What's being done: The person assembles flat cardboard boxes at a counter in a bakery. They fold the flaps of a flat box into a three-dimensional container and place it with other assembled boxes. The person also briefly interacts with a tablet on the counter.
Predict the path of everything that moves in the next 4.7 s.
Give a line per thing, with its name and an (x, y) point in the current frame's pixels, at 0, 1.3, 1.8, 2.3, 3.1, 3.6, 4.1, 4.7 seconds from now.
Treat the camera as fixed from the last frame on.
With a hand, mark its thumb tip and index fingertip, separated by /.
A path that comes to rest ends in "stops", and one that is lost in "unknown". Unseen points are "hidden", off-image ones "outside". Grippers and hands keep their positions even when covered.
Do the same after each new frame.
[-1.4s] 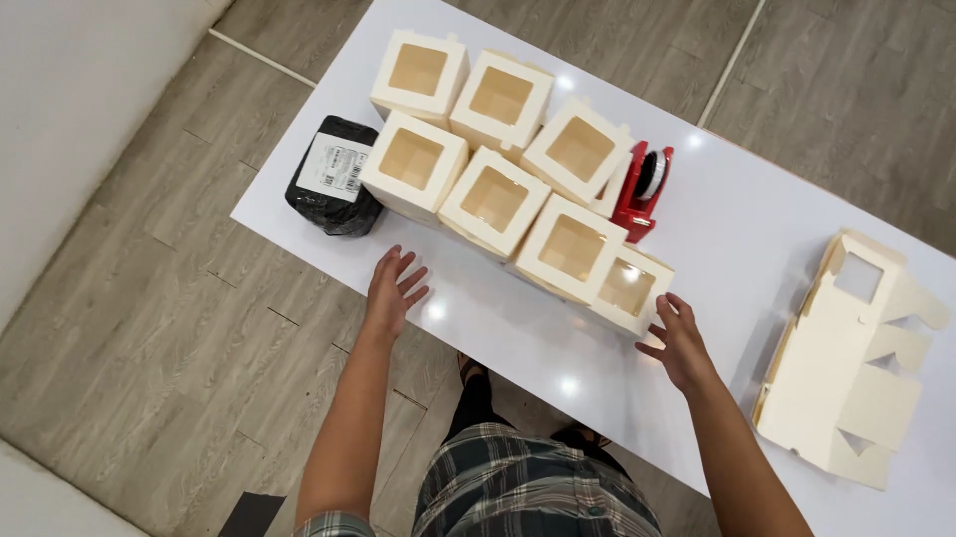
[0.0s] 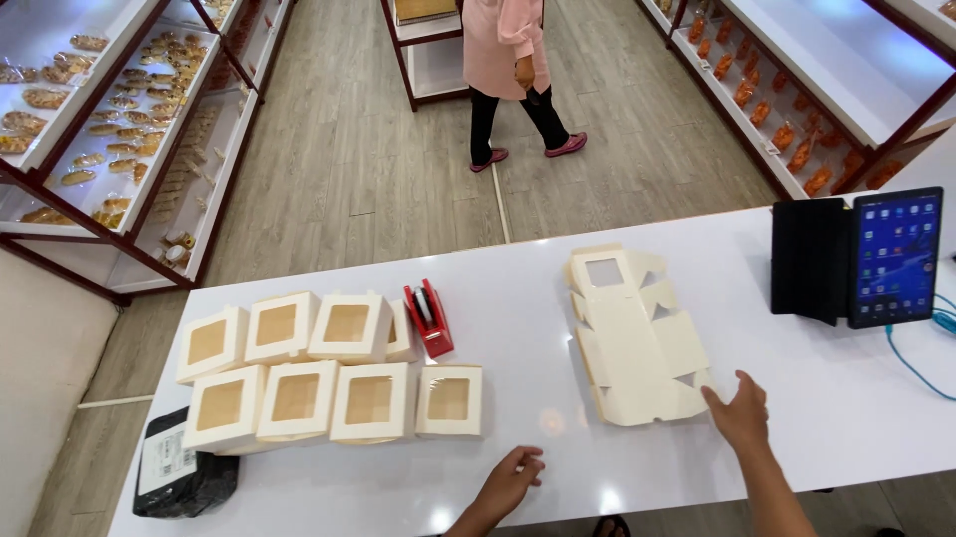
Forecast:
flat cream window box blank: (636, 334) (576, 386) (570, 413) (566, 420) hidden hidden (557, 406) (569, 403)
stack of flat cream box blanks: (632, 339) (572, 389) (564, 416) (560, 423) hidden hidden (554, 409) (566, 406)
left hand: (535, 461)/(540, 454) (525, 469)/(521, 457) (523, 479)/(528, 474) (515, 488)/(526, 484) unknown
right hand: (702, 388)/(735, 373) (656, 464)/(648, 458) (750, 273)/(780, 246) (726, 336)/(762, 297) (697, 412)/(695, 381) (713, 443)/(701, 398) (729, 330)/(714, 317) (653, 393)/(641, 400)

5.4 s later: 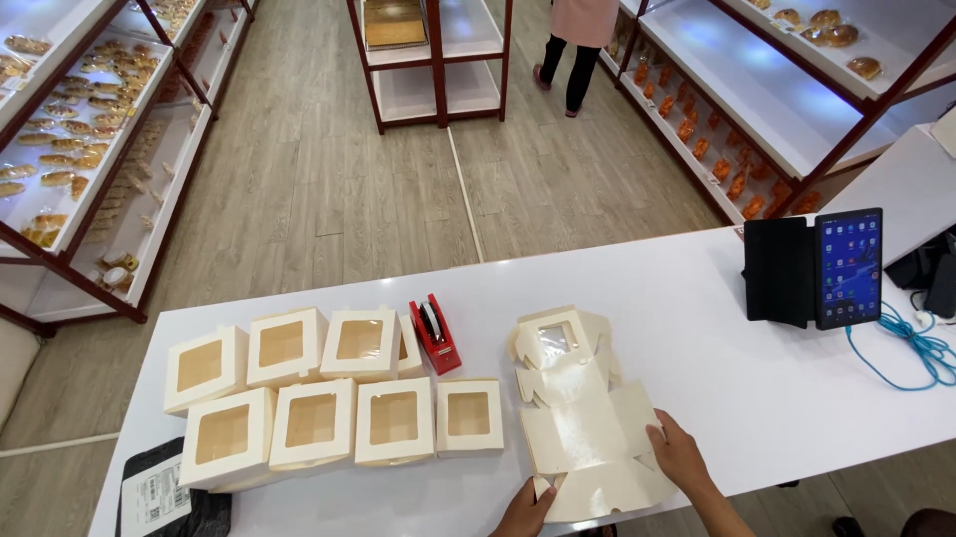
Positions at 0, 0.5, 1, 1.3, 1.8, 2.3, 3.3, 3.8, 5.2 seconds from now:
flat cream window box blank: (586, 415) (584, 406) (648, 379) (684, 379) (700, 376) (698, 372) (635, 390) (605, 378) (592, 385)
stack of flat cream box blanks: (577, 418) (572, 412) (554, 409) (561, 405) (559, 394) (561, 385) (567, 383) (556, 382) (590, 407)
left hand: (552, 486)/(550, 481) (550, 486)/(551, 482) (541, 477)/(537, 477) (552, 480)/(548, 486) (553, 460)/(534, 472) (556, 452)/(523, 466) (559, 467)/(550, 487) (567, 471)/(542, 446) (562, 493)/(583, 463)
right hand: (651, 428)/(651, 414) (648, 410)/(652, 402) (720, 381)/(712, 373) (754, 388)/(740, 388) (752, 417)/(744, 398) (759, 421)/(750, 400) (698, 450)/(659, 422) (666, 424)/(646, 389) (620, 480)/(610, 434)

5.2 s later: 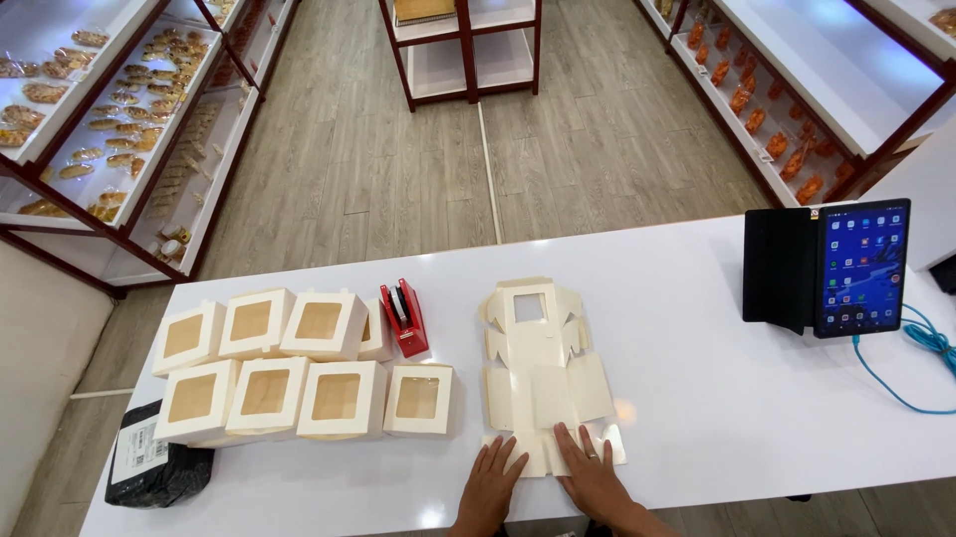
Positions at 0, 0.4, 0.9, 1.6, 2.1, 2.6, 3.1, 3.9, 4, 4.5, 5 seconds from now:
flat cream window box blank: (545, 379) (537, 379) (539, 383) (541, 404) (544, 404) (538, 414) (510, 415) (496, 420) (493, 419) (530, 409) (590, 467)
left hand: (503, 482)/(525, 456) (499, 468)/(502, 432) (508, 469)/(507, 445) (521, 524)/(544, 495) (532, 482)/(528, 497) (516, 474)/(520, 480) (499, 487)/(499, 472) (453, 509)/(468, 472) (453, 499)/(464, 460) (501, 441)/(498, 402) (578, 491)/(570, 442)
right hand: (559, 476)/(555, 430) (544, 484)/(549, 437) (539, 482)/(540, 446) (595, 534)/(569, 494) (587, 488)/(579, 479) (580, 471)/(587, 482) (545, 482)/(554, 496) (493, 483)/(499, 444) (505, 466)/(514, 426) (584, 437)/(558, 434) (627, 485)/(611, 468)

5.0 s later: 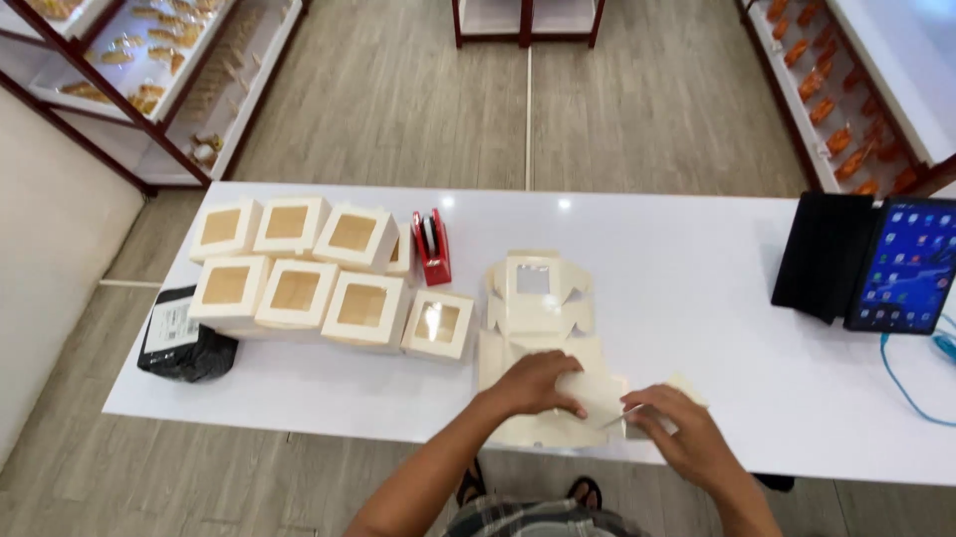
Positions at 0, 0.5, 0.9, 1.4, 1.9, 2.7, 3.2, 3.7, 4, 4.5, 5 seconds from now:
flat cream window box blank: (600, 400) (632, 393) (611, 381) (520, 375) (483, 373) (451, 377) (523, 397) (566, 396) (551, 407) (494, 316) (412, 313)
left hand: (586, 418)/(583, 377) (630, 418)/(627, 414) (612, 406)/(606, 410) (512, 396)/(525, 386) (468, 393)/(485, 386) (443, 402)/(457, 399) (545, 422)/(552, 419) (606, 436)/(611, 416) (593, 430)/(601, 395) (433, 331)/(436, 299) (399, 378)/(413, 373)
right hand: (635, 419)/(621, 403) (665, 409)/(655, 391) (657, 397)/(647, 374) (546, 388)/(534, 363) (521, 386)/(509, 363) (482, 394)/(473, 380) (570, 415)/(563, 399) (619, 427)/(612, 411) (601, 440)/(593, 407) (538, 376)/(519, 385) (501, 374)/(486, 377)

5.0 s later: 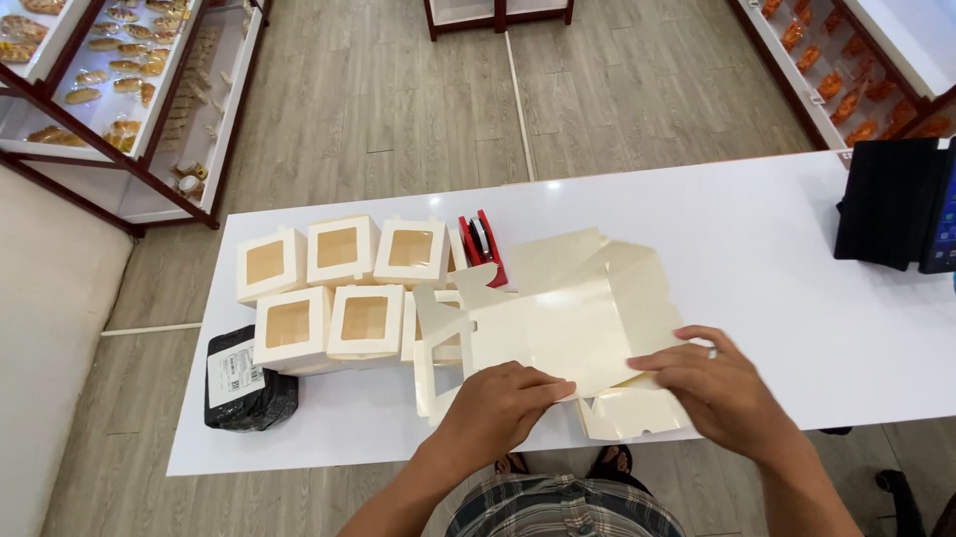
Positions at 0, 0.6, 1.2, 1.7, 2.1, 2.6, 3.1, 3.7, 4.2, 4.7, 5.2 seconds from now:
flat cream window box blank: (550, 325) (567, 435) (713, 437) (714, 352) (669, 359) (705, 400) outside outside outside outside outside
left hand: (551, 396)/(571, 389) (536, 364)/(537, 323) (650, 435)/(633, 431) (665, 315)/(665, 295) (704, 419)/(697, 385) (715, 453)/(711, 440) outside outside outside outside outside
right hand: (668, 375)/(655, 381) (736, 415)/(747, 403) (900, 406)/(899, 405) (822, 385)/(806, 383) (747, 388)/(723, 383) (770, 450)/(769, 431) outside/(655, 532) outside outside outside outside

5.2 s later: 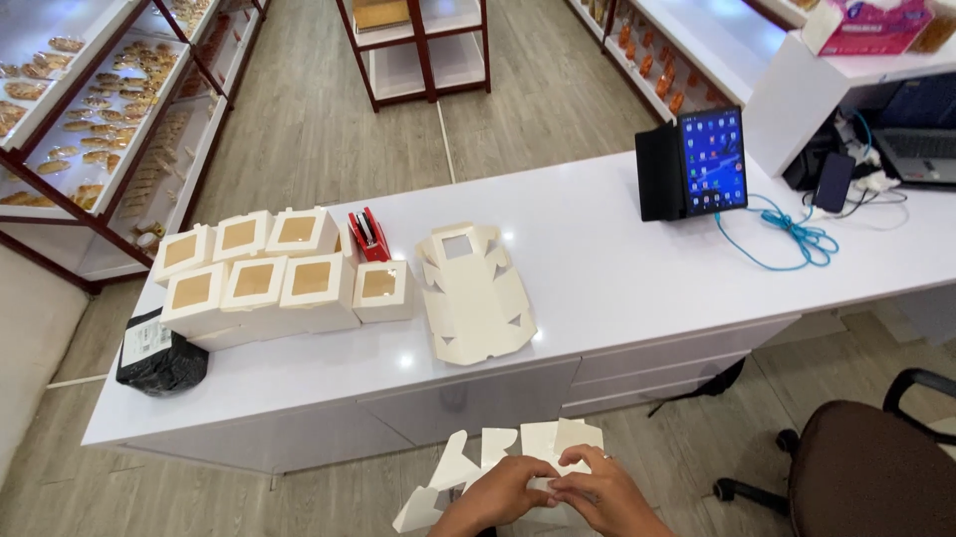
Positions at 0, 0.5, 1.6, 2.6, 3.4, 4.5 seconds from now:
flat cream window box blank: (505, 465) (439, 351) (480, 236) (482, 250) hidden (413, 251)
left hand: (558, 497)/(560, 492) (434, 373)/(429, 377) (428, 263)/(429, 266) (492, 271)/(485, 268) (348, 227)/(347, 197) (396, 275)/(397, 288)
right hand: (557, 492)/(552, 489) (500, 341)/(502, 340) (568, 231)/(551, 237) (501, 300)/(501, 296) unknown

